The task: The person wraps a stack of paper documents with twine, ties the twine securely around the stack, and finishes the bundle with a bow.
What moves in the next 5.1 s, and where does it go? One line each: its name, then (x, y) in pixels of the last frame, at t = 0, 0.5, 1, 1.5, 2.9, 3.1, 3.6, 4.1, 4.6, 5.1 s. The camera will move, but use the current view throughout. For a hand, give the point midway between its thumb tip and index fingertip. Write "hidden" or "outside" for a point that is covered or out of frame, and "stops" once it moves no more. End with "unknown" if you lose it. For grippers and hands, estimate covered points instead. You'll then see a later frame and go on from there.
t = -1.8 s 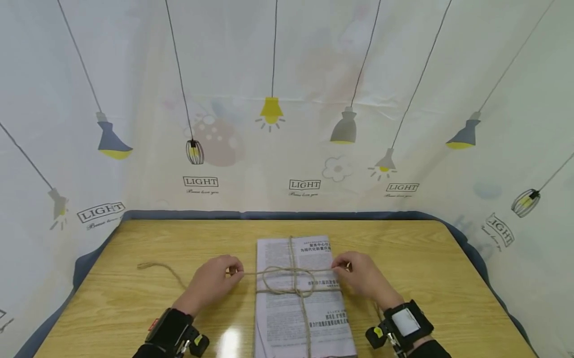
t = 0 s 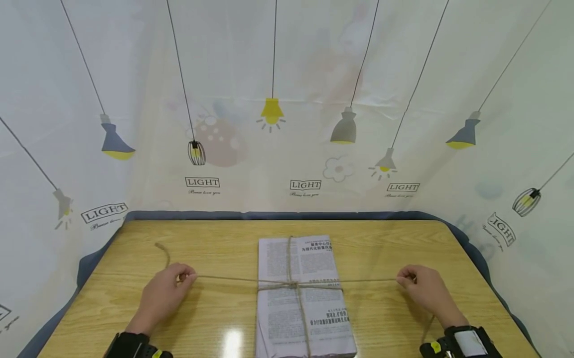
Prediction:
left hand: (202, 270) (197, 265) (196, 268) (202, 277) (237, 279) (238, 280) (244, 276) (254, 262) (282, 253) (302, 251)
right hand: (392, 274) (396, 278) (395, 280) (388, 285) (350, 285) (351, 284) (354, 283) (356, 281) (356, 273) (357, 258)

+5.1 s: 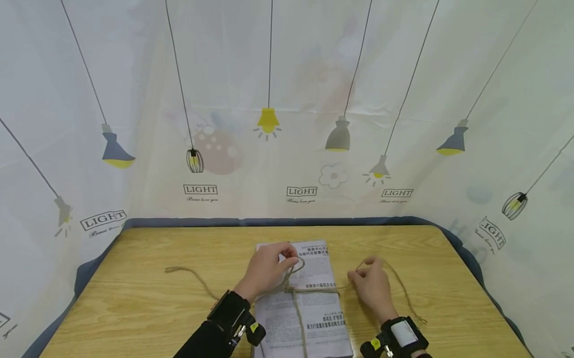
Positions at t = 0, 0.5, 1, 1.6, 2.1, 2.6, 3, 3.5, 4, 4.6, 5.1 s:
left hand: (298, 256) (300, 256) (297, 256) (296, 259) (294, 256) (295, 256) (293, 256) (280, 259) (263, 279) (281, 313) (302, 320)
right hand: (353, 263) (328, 256) (305, 256) (308, 240) (290, 273) (288, 274) (293, 264) (299, 261) (304, 261) (299, 257) (295, 257)

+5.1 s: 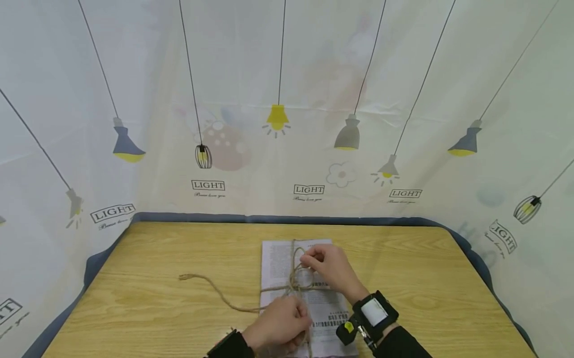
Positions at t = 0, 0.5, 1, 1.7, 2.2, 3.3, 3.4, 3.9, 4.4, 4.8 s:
left hand: (308, 318) (314, 309) (297, 268) (291, 266) (285, 267) (282, 266) stops
right hand: (301, 256) (300, 259) (295, 262) (299, 294) (321, 294) (330, 259) (329, 262) (301, 284) (311, 285) (304, 275)

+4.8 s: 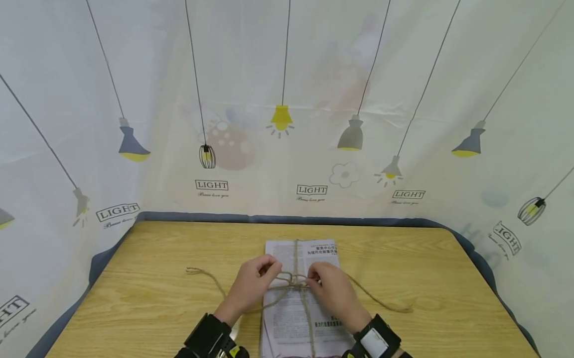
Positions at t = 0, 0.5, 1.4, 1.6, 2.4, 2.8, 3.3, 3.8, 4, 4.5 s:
left hand: (283, 263) (282, 265) (279, 260) (283, 263) (295, 266) (296, 273) (295, 271) (295, 272) (295, 274) (284, 272)
right hand: (307, 275) (301, 271) (302, 273) (302, 272) (303, 270) (303, 273) (311, 267) (316, 283) (317, 281) (332, 281)

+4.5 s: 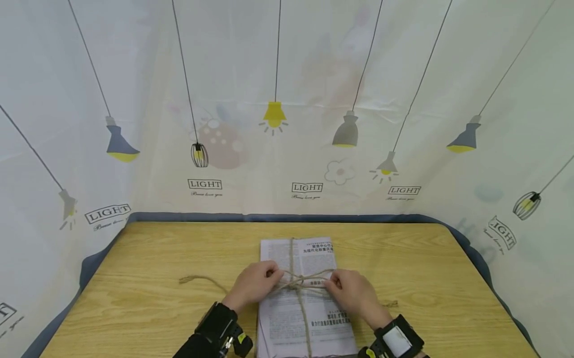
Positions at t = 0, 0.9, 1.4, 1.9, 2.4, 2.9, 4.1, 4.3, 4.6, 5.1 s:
left hand: (280, 272) (262, 270) (269, 264) (264, 262) (256, 264) (253, 269) stops
right hand: (328, 280) (333, 275) (325, 273) (338, 269) (341, 270) (342, 271) (341, 278) stops

